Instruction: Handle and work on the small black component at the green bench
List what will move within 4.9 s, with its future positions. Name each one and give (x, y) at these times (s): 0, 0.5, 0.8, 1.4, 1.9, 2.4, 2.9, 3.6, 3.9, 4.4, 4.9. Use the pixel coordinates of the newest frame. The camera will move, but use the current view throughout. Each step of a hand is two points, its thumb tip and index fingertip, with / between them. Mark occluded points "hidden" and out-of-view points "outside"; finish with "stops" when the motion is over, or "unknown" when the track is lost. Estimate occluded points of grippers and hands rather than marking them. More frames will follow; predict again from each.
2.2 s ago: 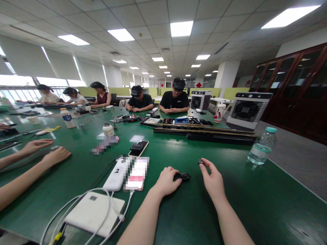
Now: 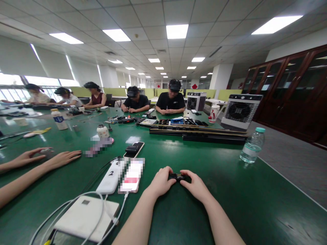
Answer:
small metallic cable clip: (179, 176) (179, 176) (179, 176) (179, 177) (179, 177) (179, 176) (178, 176) (178, 176) (178, 176) (182, 171) (192, 164)
right hand: (182, 181)/(179, 172) (182, 182)/(180, 172) (182, 182)/(180, 173) (182, 182)/(180, 173) (181, 181)/(180, 173) (181, 180)/(179, 176) (181, 180)/(179, 175) (180, 179)/(179, 176) (181, 178)/(179, 175) (184, 173)/(182, 170) (193, 166)/(193, 162)

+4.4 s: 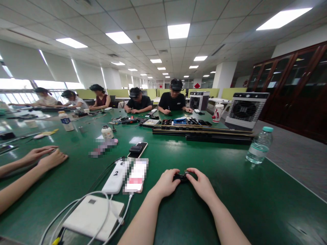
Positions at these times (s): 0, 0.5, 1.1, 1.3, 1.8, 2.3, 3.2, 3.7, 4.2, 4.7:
small metallic cable clip: (186, 172) (196, 164) (198, 164) (193, 167) (185, 175) (185, 175) (182, 176) stops
right hand: (188, 174)/(186, 171) (197, 167)/(198, 162) (198, 166)/(198, 162) (194, 170)/(193, 165) (186, 177)/(184, 172) (187, 177)/(184, 175) (185, 181)/(182, 178) stops

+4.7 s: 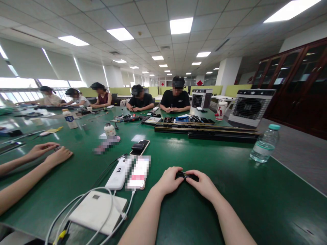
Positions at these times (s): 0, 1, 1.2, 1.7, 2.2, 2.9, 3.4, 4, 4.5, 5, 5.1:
small metallic cable clip: (184, 174) (185, 174) (185, 174) (185, 175) (185, 174) (185, 173) (185, 174) (191, 167) (199, 163) (204, 161) (204, 161)
right hand: (187, 178)/(185, 174) (188, 177)/(185, 172) (188, 178)/(186, 172) (188, 177)/(186, 174) (188, 177)/(185, 174) (187, 176)/(185, 173) (187, 176)/(185, 173) (192, 170)/(190, 166) (200, 164)/(199, 161) (205, 162)/(204, 158) (205, 162)/(204, 158)

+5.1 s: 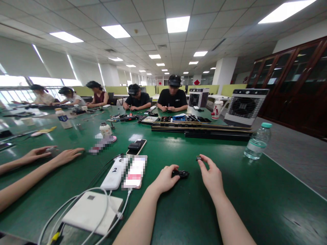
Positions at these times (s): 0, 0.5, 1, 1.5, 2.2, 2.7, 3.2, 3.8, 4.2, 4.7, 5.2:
small metallic cable clip: (199, 159) (186, 169) (181, 173) stops
right hand: (200, 160)/(199, 156) (188, 171)/(185, 167) (183, 175)/(181, 173) (183, 176)/(181, 175) (183, 176)/(181, 171) stops

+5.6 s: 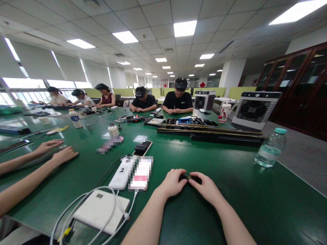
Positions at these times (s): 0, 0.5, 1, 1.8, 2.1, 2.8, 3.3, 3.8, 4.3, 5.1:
small metallic cable clip: (188, 176) (188, 177) (188, 176) (187, 176) (187, 176) (188, 176) (188, 176) (192, 173) (204, 163) (204, 163)
right hand: (190, 180)/(189, 174) (190, 179)/(188, 176) (190, 179)/(188, 176) (190, 179)/(187, 176) (190, 179)/(188, 176) (190, 179)/(188, 176) (191, 179)/(188, 176) (194, 174)/(191, 171) (205, 166)/(204, 161) (206, 165)/(204, 161)

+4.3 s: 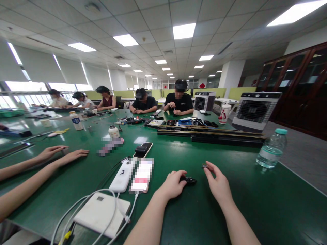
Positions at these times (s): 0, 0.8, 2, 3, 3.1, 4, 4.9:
small metallic cable clip: (204, 165) (204, 165) (188, 178) stops
right hand: (206, 168)/(205, 163) (206, 167)/(204, 162) (190, 180)/(187, 177) (191, 181)/(187, 179) (191, 181)/(187, 179) (190, 183)/(187, 180) (192, 183)/(189, 176)

